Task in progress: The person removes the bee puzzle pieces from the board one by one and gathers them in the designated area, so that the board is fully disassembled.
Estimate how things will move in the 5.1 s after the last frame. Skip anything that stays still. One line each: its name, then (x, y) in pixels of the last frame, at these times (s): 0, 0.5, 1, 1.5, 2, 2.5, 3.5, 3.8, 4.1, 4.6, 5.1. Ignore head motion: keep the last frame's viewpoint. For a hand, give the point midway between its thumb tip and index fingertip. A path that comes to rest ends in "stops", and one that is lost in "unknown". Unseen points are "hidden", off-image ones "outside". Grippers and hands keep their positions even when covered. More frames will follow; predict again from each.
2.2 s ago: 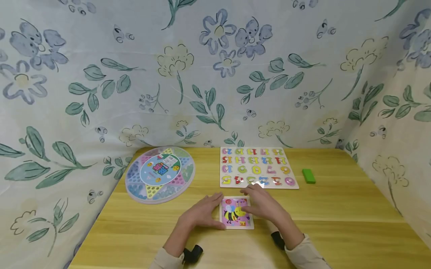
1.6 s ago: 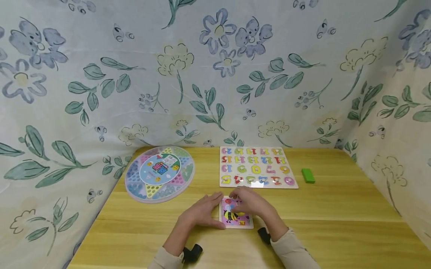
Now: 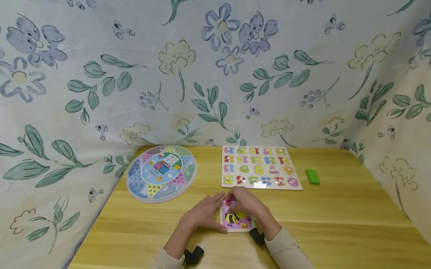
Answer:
pink corner puzzle piece with red motif: (230, 203) (229, 204) (229, 203) (232, 202) (245, 201) (253, 202) (257, 204) (257, 203) (257, 204) hidden hidden
right hand: (231, 208) (230, 207) (231, 206) (237, 204) (251, 203) (258, 205) (262, 206) (261, 206) (261, 205) (255, 205) (245, 207)

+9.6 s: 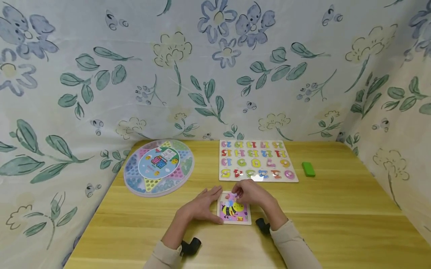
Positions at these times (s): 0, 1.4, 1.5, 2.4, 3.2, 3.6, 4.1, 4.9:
pink edge puzzle piece: (232, 197) (234, 197) (233, 197) (233, 197) (255, 194) (265, 195) stops
right hand: (238, 200) (239, 201) (239, 201) (238, 200) (261, 198) (271, 198) stops

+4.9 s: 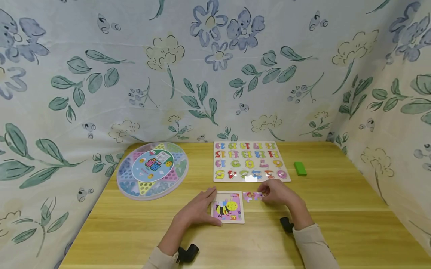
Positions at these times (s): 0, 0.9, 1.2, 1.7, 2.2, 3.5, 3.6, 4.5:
right hand: (264, 198) (240, 200) (238, 200) (239, 200) (239, 200) (236, 196) stops

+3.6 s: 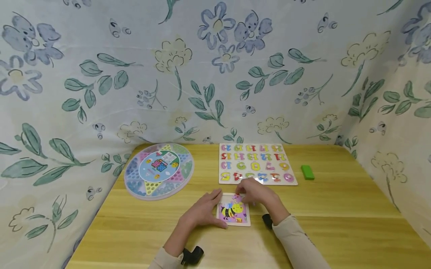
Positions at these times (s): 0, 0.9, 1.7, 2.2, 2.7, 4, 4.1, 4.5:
pink corner puzzle piece with antennae: (238, 197) (241, 196) (272, 198) stops
right hand: (242, 200) (245, 198) (277, 200) (279, 201) (277, 200) (231, 208) (230, 209) (227, 210)

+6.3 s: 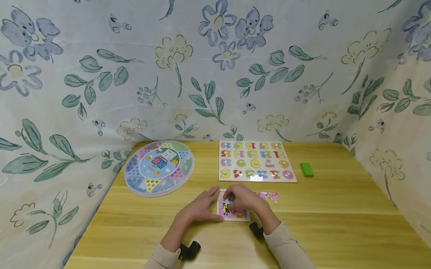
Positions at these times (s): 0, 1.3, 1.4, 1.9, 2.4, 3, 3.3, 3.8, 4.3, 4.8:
puzzle piece with bee tail: (227, 203) (255, 205) (255, 205) (256, 206) (255, 207) (256, 205) (256, 206) (255, 206) hidden hidden
right hand: (229, 206) (258, 207) (259, 208) (260, 209) (260, 209) (261, 208) (261, 208) (257, 207) (245, 205) (237, 206)

